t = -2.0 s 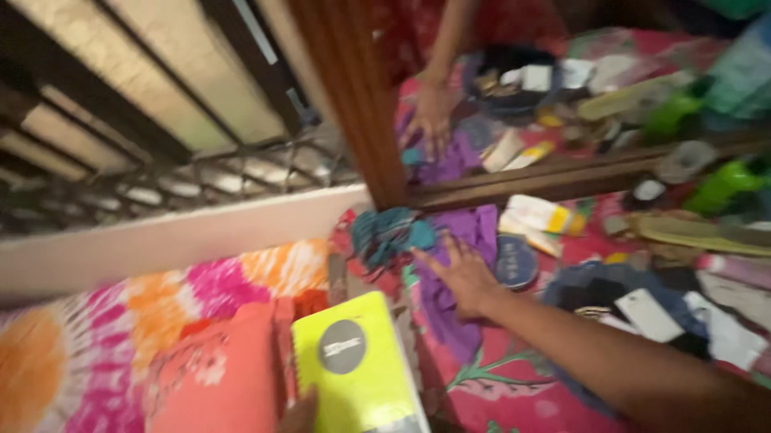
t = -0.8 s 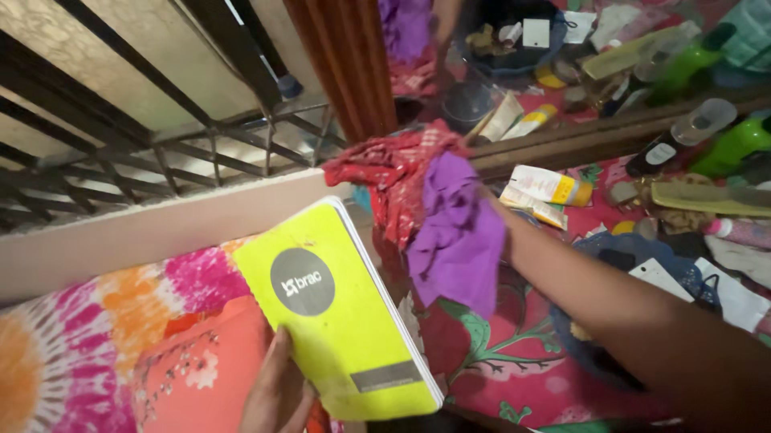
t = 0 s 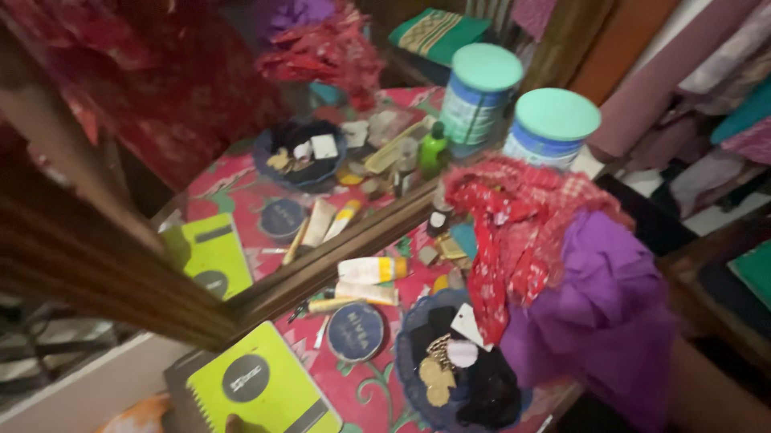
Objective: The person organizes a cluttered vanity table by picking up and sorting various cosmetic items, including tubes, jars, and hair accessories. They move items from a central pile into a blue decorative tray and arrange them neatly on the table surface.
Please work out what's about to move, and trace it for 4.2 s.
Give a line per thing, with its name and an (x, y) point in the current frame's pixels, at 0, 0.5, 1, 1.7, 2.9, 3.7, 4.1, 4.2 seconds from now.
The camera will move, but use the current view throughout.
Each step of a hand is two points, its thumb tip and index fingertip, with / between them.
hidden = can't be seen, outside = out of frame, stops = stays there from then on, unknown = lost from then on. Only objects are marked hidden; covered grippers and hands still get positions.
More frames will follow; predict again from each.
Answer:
lime green spiral notebook: (263, 399) (248, 422) stops
bundle of purple, red and teal cloths: (564, 277) (546, 288) outside outside outside hidden hidden hidden
blue scalloped tray of accessories: (460, 367) (460, 367) (460, 367) (460, 367) (460, 367) (460, 367) (424, 374) (423, 374)
left hand: (225, 369)/(234, 364) (347, 302)/(318, 289) outside/(650, 163) (765, 239)/(718, 195) (680, 185)/(652, 182) (428, 387)/(396, 379) (384, 425)/(369, 419) (383, 425)/(373, 415)
right hand: (512, 321)/(486, 325) (559, 286)/(526, 289) (624, 218)/(583, 226) (760, 200)/(726, 194) (716, 185)/(717, 175) (489, 307)/(476, 280) (449, 355)/(441, 308) (447, 362)/(437, 313)

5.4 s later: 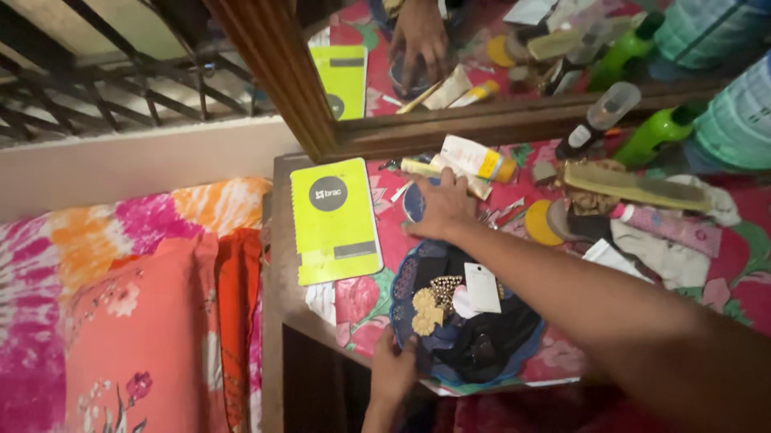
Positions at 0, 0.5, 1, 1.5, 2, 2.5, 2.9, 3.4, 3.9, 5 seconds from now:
blue scalloped tray of accessories: (467, 313) (445, 309) (443, 302) (440, 305) (444, 303) (441, 307) (444, 301) (439, 303) (439, 300) (436, 294)
round blue Nivea tin: (424, 201) (523, 203) (530, 199) stops
small yellow and orange tube: (422, 168) (422, 168) (451, 181) (467, 184) (480, 177) (565, 157) (534, 162) stops
small white-tipped hair clip: (400, 191) (400, 191) (400, 191) (400, 191) (400, 191) (400, 191) (408, 196) (395, 197) hidden (391, 159)
left hand: (413, 336)/(411, 323) (394, 339)/(390, 324) (390, 332)/(389, 320) (390, 337)/(389, 325) (393, 335)/(393, 324) (392, 337)/(391, 323) (391, 332)/(391, 317) (386, 333)/(385, 315) (387, 332)/(384, 311) (381, 315)/(380, 305)
right hand: (408, 234)/(411, 176) (497, 221)/(528, 169) (466, 188)/(465, 174) (487, 196)/(491, 183) (505, 183)/(511, 179) (560, 178)/(568, 155) (418, 204)/(413, 187) (416, 205)/(416, 201) (396, 179)/(394, 173) (405, 171)/(411, 167)

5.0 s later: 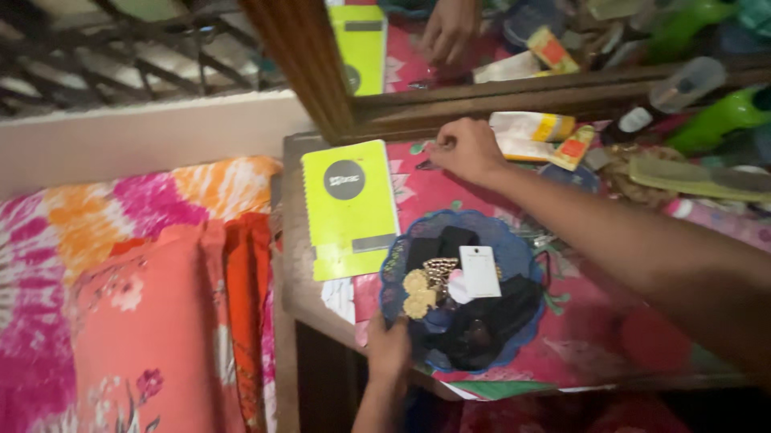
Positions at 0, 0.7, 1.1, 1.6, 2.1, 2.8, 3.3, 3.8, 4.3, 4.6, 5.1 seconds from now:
blue scalloped tray of accessories: (463, 291) (465, 289) (462, 286) (458, 283) (459, 283) (441, 196) (434, 188) (434, 194) (439, 196) (442, 197) (445, 186)
small white-tipped hair clip: (430, 147) (431, 160) (431, 166) (448, 153) hidden hidden hidden hidden hidden hidden hidden
small black hair clip: (425, 165) (425, 165) (425, 165) (425, 165) (417, 160) (683, 220) outside outside outside stops
left hand: (404, 313)/(402, 301) (403, 308)/(403, 297) (404, 309)/(404, 295) (399, 307)/(397, 292) (400, 308)/(399, 292) (403, 230)/(397, 224) (402, 236)/(373, 235) (414, 240)/(378, 240) (418, 261)/(395, 254) (419, 264)/(397, 255) (413, 259)/(394, 249)
right hand: (435, 156)/(442, 151) (439, 162)/(434, 157) (439, 172)/(441, 167) (458, 161)/(454, 155) (429, 161)/(425, 157) (685, 230)/(676, 229) outside (702, 266)/(705, 242) (429, 195)/(432, 186) (500, 186)/(508, 173) (570, 275)/(581, 254)

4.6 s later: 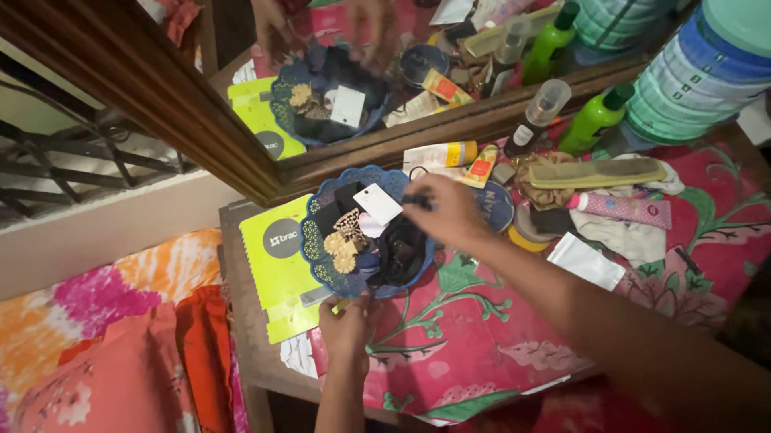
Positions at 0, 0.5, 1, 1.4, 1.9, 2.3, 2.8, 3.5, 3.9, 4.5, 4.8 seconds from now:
red patterned hair clip: hidden hidden (500, 249) (516, 255) (616, 253) (674, 248) (734, 256) (747, 268) hidden hidden hidden
white pearl hair clip: (487, 250) (487, 250) (487, 250) (487, 250) (474, 243) (494, 244) (713, 262) (691, 255) stops
pink cosmetic tube: (622, 208) (622, 208) (622, 208) (622, 208) (622, 208) (622, 208) (622, 208) (622, 208) (622, 208) (595, 205) (619, 217)
left hand: (363, 298)/(344, 295) (357, 295)/(340, 291) (353, 299)/(324, 305) (453, 282)/(444, 273) (459, 249)/(457, 243) (484, 245)/(471, 245) (689, 251)/(680, 246) (669, 253)/(658, 250) (574, 227)/(563, 237) (449, 244)/(443, 255) (456, 249)/(451, 260)
right hand: (409, 210)/(413, 197) (494, 270)/(497, 249) (502, 266)/(505, 255) (516, 267)/(511, 251) (653, 272)/(637, 263) (703, 264)/(701, 258) (734, 258)/(725, 251) (769, 252)/outside (694, 221)/(725, 175) (598, 218)/(607, 198) (600, 203)/(605, 178)

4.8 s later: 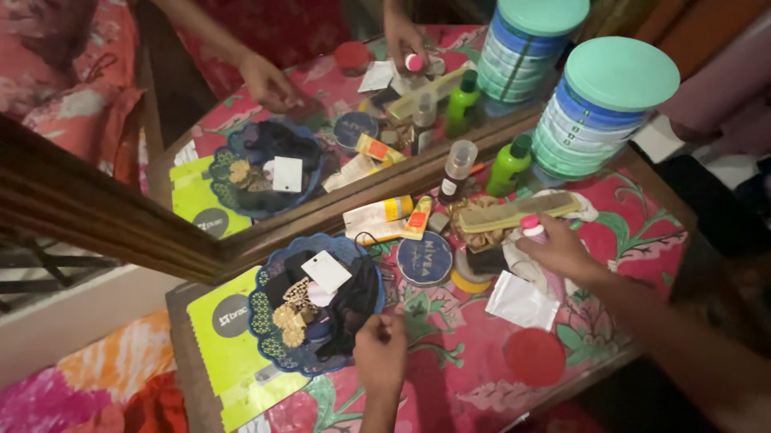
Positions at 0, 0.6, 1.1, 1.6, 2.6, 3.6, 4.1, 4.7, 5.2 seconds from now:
pink cosmetic tube: (542, 250) (571, 257) stops
small black fine-tooth comb: (487, 260) (484, 261) (474, 279) (477, 273) (447, 244) (588, 189) (602, 208) hidden hidden
long pale yellow comb: (518, 212) (518, 212) (518, 212) (518, 212) (507, 190) (583, 191) stops
off-white sock: (525, 265) (525, 265) (525, 265) (525, 265) (525, 265) (542, 269) (498, 275) (413, 294) (417, 287)
off-white sock: (581, 207) (581, 207) (581, 207) (581, 207) (581, 207) (581, 207) (581, 207) (563, 228) (585, 209)
left hand: (396, 314)/(395, 324) (420, 316)/(417, 322) (421, 323)/(423, 330) (464, 310)/(463, 307) (463, 275)/(409, 248) (590, 266)/(559, 251) (497, 272)/(495, 270) (408, 289)/(416, 278) (414, 285)/(425, 275)
right hand: (520, 243)/(521, 219) (475, 276)/(479, 245) (475, 304)/(470, 251) (483, 261)/(472, 254) (556, 197)/(552, 186) (615, 189)/(605, 180) (611, 239)/(593, 218) (585, 220)/(573, 205) (578, 210)/(588, 197)

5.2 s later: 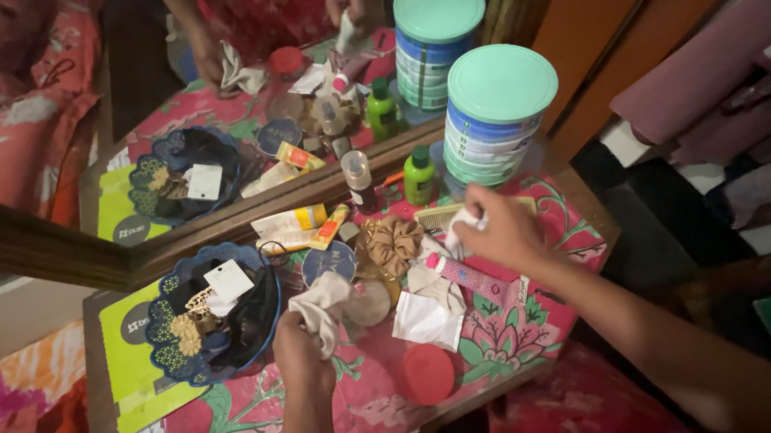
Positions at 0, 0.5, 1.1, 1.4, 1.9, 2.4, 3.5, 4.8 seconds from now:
off-white sock: (320, 308) (332, 319) (359, 300) (426, 295) (471, 254) (737, 262) hidden hidden
off-white sock: (465, 231) (473, 234) (484, 237) (460, 301) (492, 266) (758, 274) hidden hidden
off-white sock: (434, 286) (439, 274) (442, 224) (437, 246) (484, 218) outside hidden hidden
white packet of earrings: (428, 321) (428, 321) (428, 321) (428, 321) (428, 321) (428, 321) (428, 321) (319, 337)
left hand: (300, 310)/(313, 299) (310, 324)/(321, 312) (333, 299)/(346, 289) (418, 275)/(416, 263) (393, 291)/(388, 285) (465, 257)/(465, 252) (391, 295)/(388, 290) (294, 349)/(303, 331)
right hand: (455, 232)/(467, 220) (459, 282)/(438, 276) (461, 189)/(439, 208) (424, 249)/(411, 261) (472, 224)/(460, 232) (762, 241)/(737, 241) (460, 292)/(462, 277) (348, 306)/(344, 288)

